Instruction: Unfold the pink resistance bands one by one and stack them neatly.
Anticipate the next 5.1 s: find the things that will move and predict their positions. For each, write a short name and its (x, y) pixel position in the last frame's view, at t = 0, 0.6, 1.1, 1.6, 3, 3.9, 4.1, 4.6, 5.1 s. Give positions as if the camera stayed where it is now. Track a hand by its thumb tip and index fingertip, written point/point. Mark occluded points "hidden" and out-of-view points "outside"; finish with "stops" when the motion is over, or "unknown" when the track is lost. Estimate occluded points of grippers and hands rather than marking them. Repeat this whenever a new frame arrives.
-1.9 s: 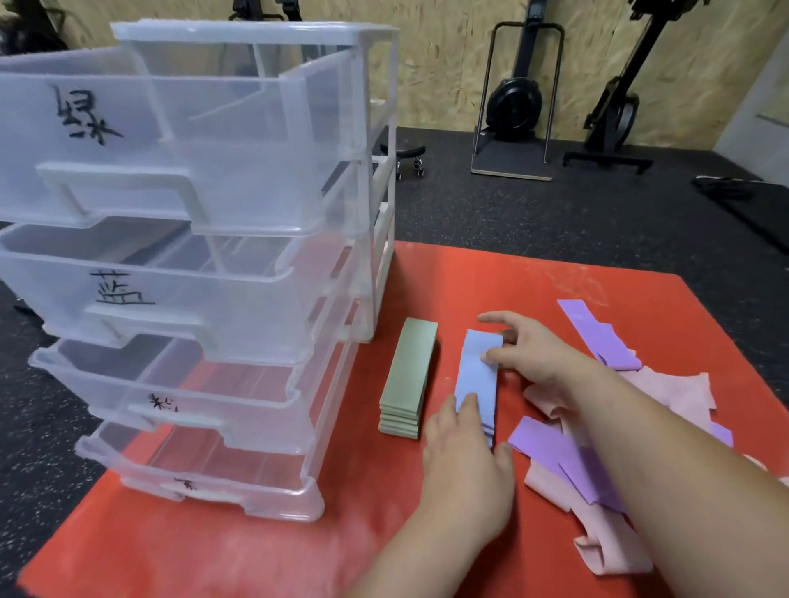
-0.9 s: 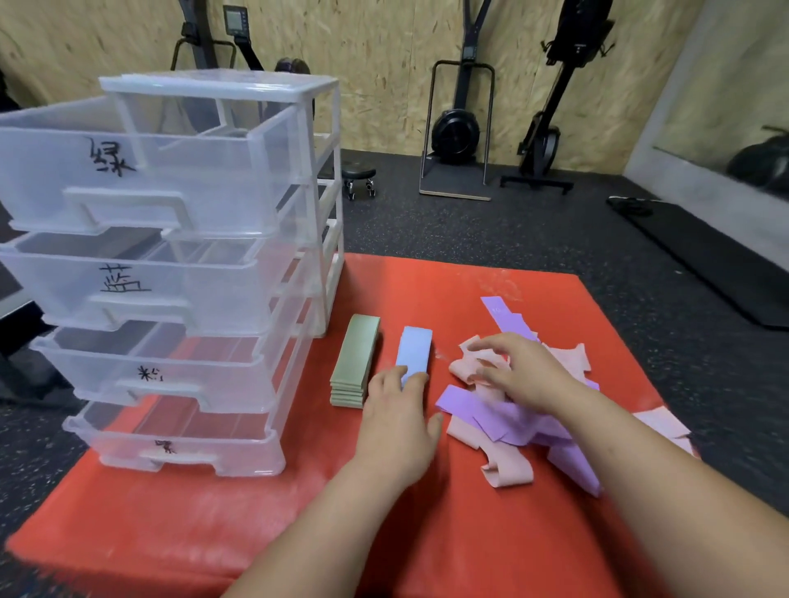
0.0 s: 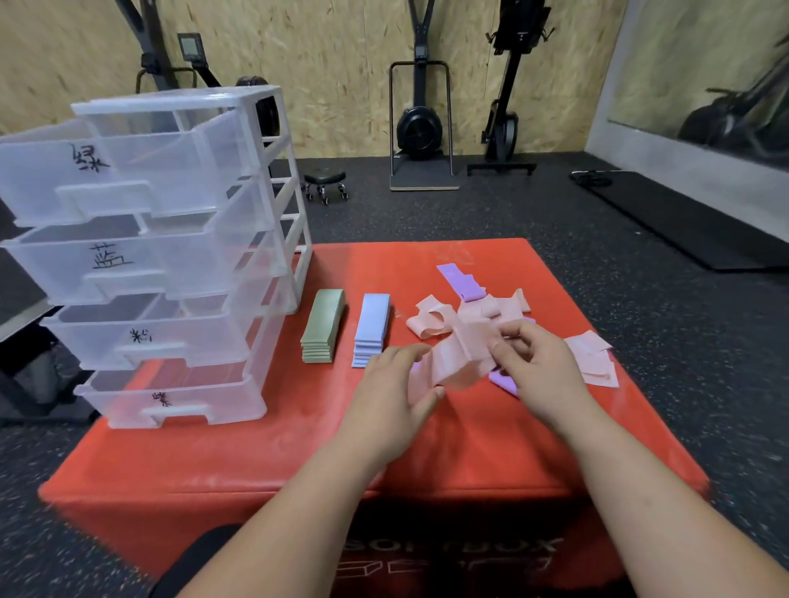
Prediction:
pink resistance band: (457, 358) (464, 397) (452, 368) (460, 385) (454, 445) (460, 432) stops
pink resistance band: (589, 353) (589, 353) (589, 353) (589, 353) (589, 353) (543, 346) (515, 341) (513, 325) (493, 352)
left hand: (438, 388)/(429, 348) (441, 414)/(448, 386) (451, 365)/(453, 351) (452, 405)/(429, 406) (362, 420)/(368, 392) (449, 388)/(453, 367) (451, 383)/(452, 364) (437, 377)/(439, 359) (451, 343)/(452, 312)
right hand: (490, 344)/(487, 339) (474, 394)/(482, 392) (481, 355)/(480, 351) (479, 363)/(478, 358) (541, 442)/(538, 418) (553, 336)/(551, 326) (542, 330)/(536, 312) (533, 302)/(531, 298) (494, 324)/(488, 313)

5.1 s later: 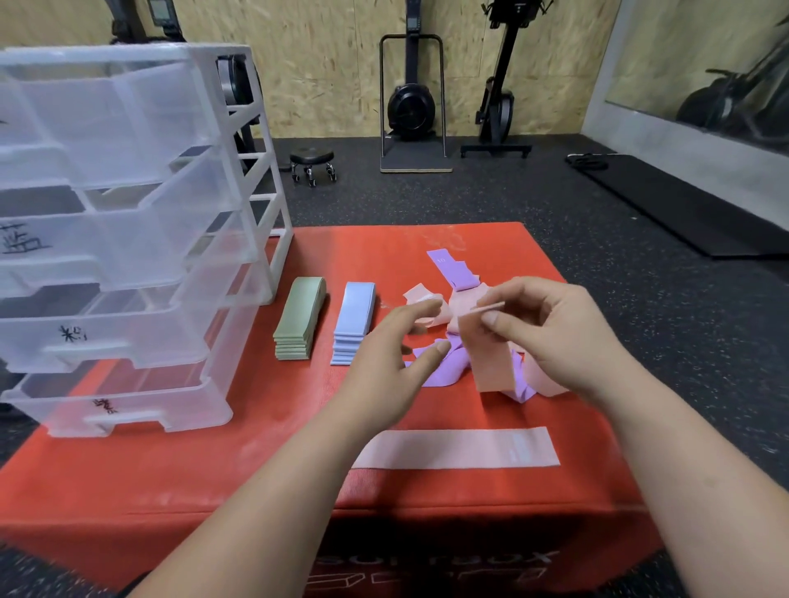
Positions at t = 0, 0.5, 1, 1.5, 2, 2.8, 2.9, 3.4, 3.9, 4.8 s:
pink resistance band: (488, 350) (479, 368) (464, 385) (467, 392) (451, 395) (459, 409) (452, 414) (455, 430) (445, 440) (440, 441)
left hand: (440, 342)/(442, 306) (452, 352)/(463, 320) (446, 360)/(451, 358) (450, 347)/(451, 342) (434, 349)/(430, 350) (353, 337)/(353, 346) (349, 346)/(347, 356) (336, 409)/(339, 409) (338, 428)/(330, 417) (342, 467)/(350, 421)
right hand: (491, 320)/(484, 307) (478, 369)/(462, 313) (490, 369)/(483, 327) (464, 361)/(466, 334) (444, 367)/(447, 334) (473, 426)/(463, 399) (484, 448)/(470, 420) (543, 456)/(529, 428) (539, 434)/(538, 409) (545, 474)/(531, 436)

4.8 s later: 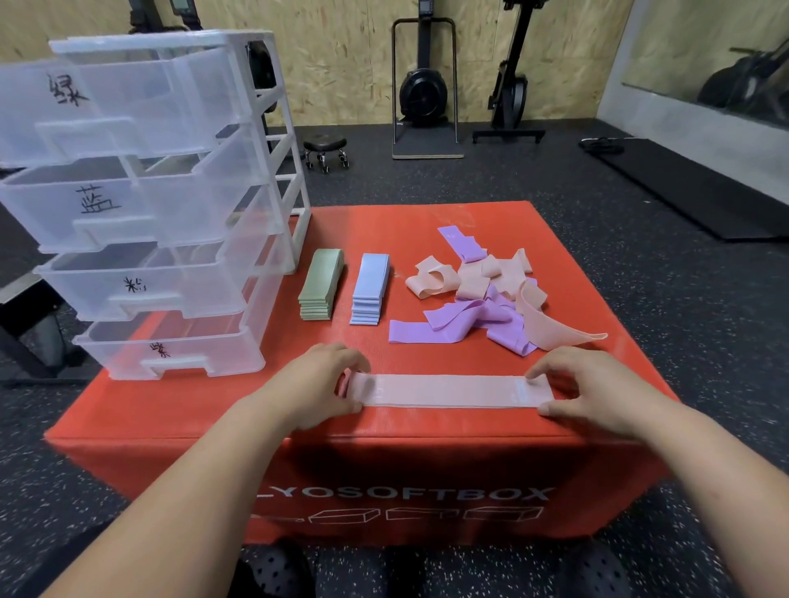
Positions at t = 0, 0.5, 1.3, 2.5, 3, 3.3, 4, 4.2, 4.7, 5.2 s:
pink resistance band: (547, 327) (539, 322) (452, 296) (422, 310) (432, 298) (438, 305) (450, 384) stops
left hand: (362, 405)/(369, 367) (412, 372)/(421, 346) (455, 314)/(459, 311) (411, 303)/(413, 311) (368, 286)/(370, 283) (342, 289)/(344, 287) (351, 368)/(349, 363) (355, 374)/(351, 366) (368, 405)/(375, 361) (383, 385)/(383, 350)
right hand: (541, 413)/(530, 381) (551, 346)/(550, 330) (481, 284)/(456, 291) (433, 320)/(423, 304) (495, 323)/(495, 321) (521, 322)/(517, 315) (532, 375)/(535, 359) (530, 387)/(529, 368) (544, 418)/(526, 376) (518, 383)/(512, 359)

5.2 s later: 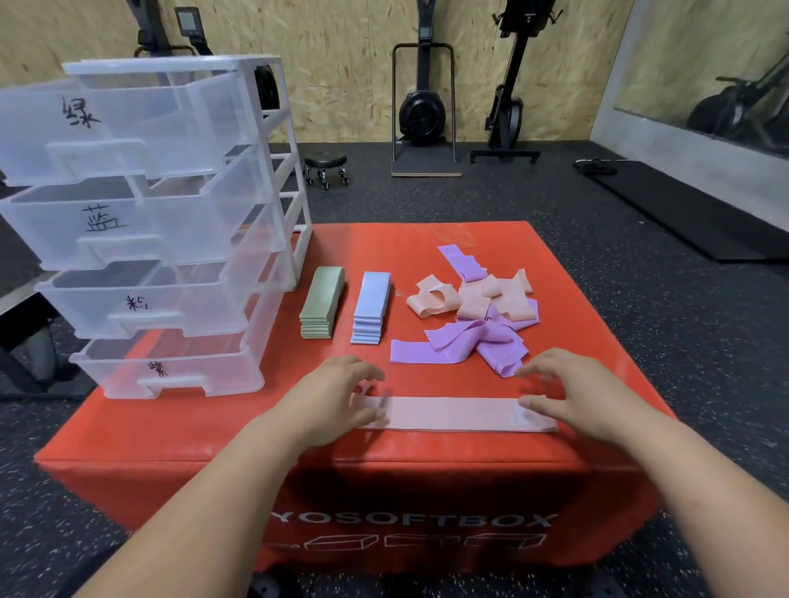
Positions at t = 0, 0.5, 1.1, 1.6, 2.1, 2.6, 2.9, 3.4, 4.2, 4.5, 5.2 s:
pink resistance band: (433, 297) (433, 297) (433, 297) (430, 306) (463, 381) (461, 374) (453, 376) (441, 316) (486, 309) (478, 335) (456, 395)
left hand: (385, 407)/(385, 371) (399, 367)/(405, 344) (406, 352)/(412, 335) (398, 345)/(401, 323) (447, 361)/(446, 333) (424, 353)/(428, 313) (420, 349)/(430, 318) (436, 305)/(437, 304) (417, 335)/(419, 339) (403, 344)/(399, 341) (361, 383)/(363, 370)
right hand: (521, 407)/(515, 381) (446, 333)/(444, 306) (443, 322)/(436, 303) (452, 290)/(446, 281) (480, 377)/(469, 353) (463, 333)/(442, 316) (433, 330)/(426, 329) (451, 279)/(447, 275) (538, 293)/(539, 290) (540, 325)/(542, 320) (548, 384)/(551, 381)

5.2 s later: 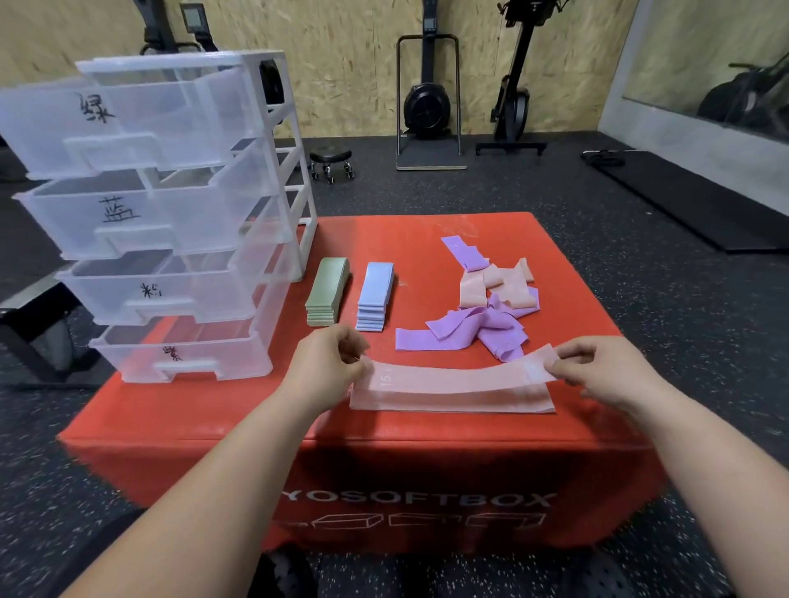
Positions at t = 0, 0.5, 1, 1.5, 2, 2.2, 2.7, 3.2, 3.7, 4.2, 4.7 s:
pink resistance band: (456, 377) (451, 394) stops
pink resistance band: (475, 286) (475, 286) (475, 286) (475, 286) (475, 286) (475, 286) (471, 289) (448, 325) (447, 331) (464, 334) (465, 337)
left hand: (364, 367)/(366, 354) (357, 386)/(365, 366) (364, 410)/(376, 364) (388, 393)/(389, 356) (422, 350)/(426, 325) (426, 345)/(431, 322) (427, 342)/(431, 321) (433, 325)/(431, 303) (441, 337)/(444, 331) (441, 336)/(435, 335) (411, 329)/(400, 329)
right hand: (545, 367)/(548, 363) (536, 398)/(545, 378) (544, 419)/(526, 383) (531, 395)/(524, 365) (487, 316)/(482, 302) (468, 303)/(462, 305) (462, 306)/(460, 313) (462, 327)/(450, 299) (472, 336)/(471, 325) (473, 318)/(477, 320) (523, 327)/(528, 327)

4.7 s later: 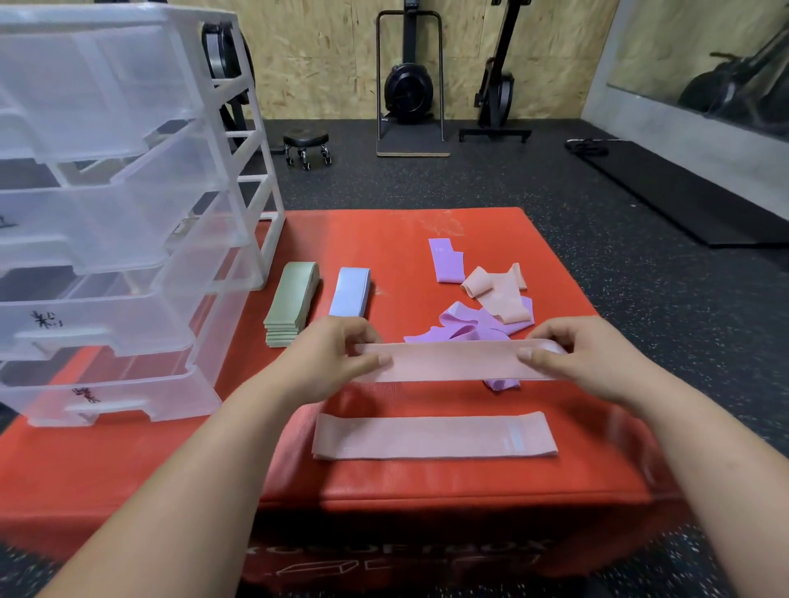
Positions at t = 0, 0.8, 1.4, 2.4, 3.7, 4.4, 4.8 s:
pink resistance band: (452, 361) (438, 407) (434, 434) (435, 438) (449, 435) stops
pink resistance band: (501, 293) (501, 293) (501, 293) (501, 293) (492, 299) (497, 346) (492, 343)
left hand: (389, 358)/(375, 357) (329, 392)/(327, 369) (332, 415)/(338, 385) (342, 463)/(348, 407) (410, 355)/(418, 329) (434, 366)/(438, 341) (434, 363)/(437, 342)
right hand: (521, 355)/(527, 355) (547, 406)/(544, 383) (537, 430)/(531, 404) (549, 468)/(533, 425) (525, 285)/(531, 258) (529, 362)/(524, 332) (505, 335)/(492, 311)

